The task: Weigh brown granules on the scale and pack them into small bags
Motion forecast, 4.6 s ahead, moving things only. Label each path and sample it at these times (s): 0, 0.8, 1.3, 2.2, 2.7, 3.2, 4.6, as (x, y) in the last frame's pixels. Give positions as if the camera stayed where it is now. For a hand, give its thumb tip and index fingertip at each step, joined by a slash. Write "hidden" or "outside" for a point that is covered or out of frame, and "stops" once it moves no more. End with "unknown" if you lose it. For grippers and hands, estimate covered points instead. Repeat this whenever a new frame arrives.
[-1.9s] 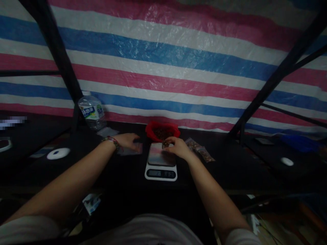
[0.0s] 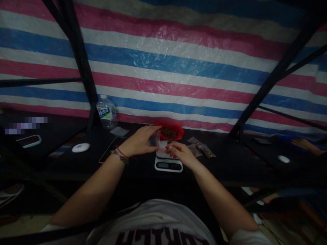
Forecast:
small clear plastic bag: (154, 140) (166, 153) (169, 153) (165, 142) (162, 150) (152, 136) (157, 135)
left hand: (159, 148)/(163, 129) (173, 157)/(169, 156) (171, 155)/(168, 161) (171, 156)/(169, 150) (167, 158)/(171, 142) (158, 139)/(155, 132) (161, 138)/(158, 129)
right hand: (169, 148)/(166, 150) (168, 152)/(173, 155) (169, 153)/(174, 160) (172, 149)/(168, 147) (170, 148)/(168, 147) (172, 137)/(169, 135) (171, 134)/(168, 135)

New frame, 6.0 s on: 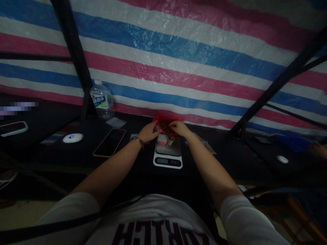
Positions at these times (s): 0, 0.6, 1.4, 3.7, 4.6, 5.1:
right hand: (172, 128)/(169, 127) (171, 131)/(169, 131) (175, 131)/(173, 130) (175, 139)/(172, 140) (180, 136)/(177, 136) (179, 133)/(176, 132)

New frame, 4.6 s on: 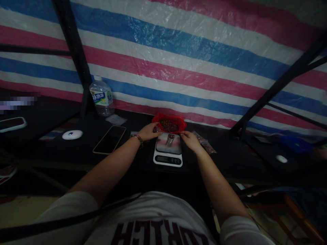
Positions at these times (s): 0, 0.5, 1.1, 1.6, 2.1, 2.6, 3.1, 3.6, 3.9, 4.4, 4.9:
small clear measuring cup: (170, 140) (170, 140) (170, 140) (170, 140) (170, 140) (170, 140) (170, 140) (171, 138) (173, 129) (164, 123) (169, 123)
left hand: (162, 134)/(160, 124) (162, 131)/(160, 123) (160, 127)/(158, 121) (160, 127)/(157, 120) (160, 127)/(158, 120) (160, 127)/(158, 120) (162, 131)/(160, 123) (162, 138)/(161, 132) (161, 134)/(161, 127) (163, 132)/(162, 124) (160, 126)/(159, 121)
right hand: (181, 135)/(178, 135) (180, 132)/(177, 131) (170, 128)/(167, 129) (171, 126)/(169, 124) (173, 132)/(170, 130) (174, 132)/(171, 131) (175, 120)/(172, 120) (170, 142)/(170, 135) (169, 134)/(170, 127) (163, 129)/(160, 119) (168, 129)/(165, 120)

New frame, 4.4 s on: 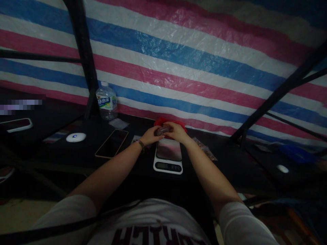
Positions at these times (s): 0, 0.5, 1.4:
small clear measuring cup: (166, 129) (171, 129) (170, 146)
small clear plastic bag: (159, 131) (157, 129) (154, 127)
left hand: (164, 137)/(163, 129) (162, 132)/(161, 126) (158, 129)/(158, 124)

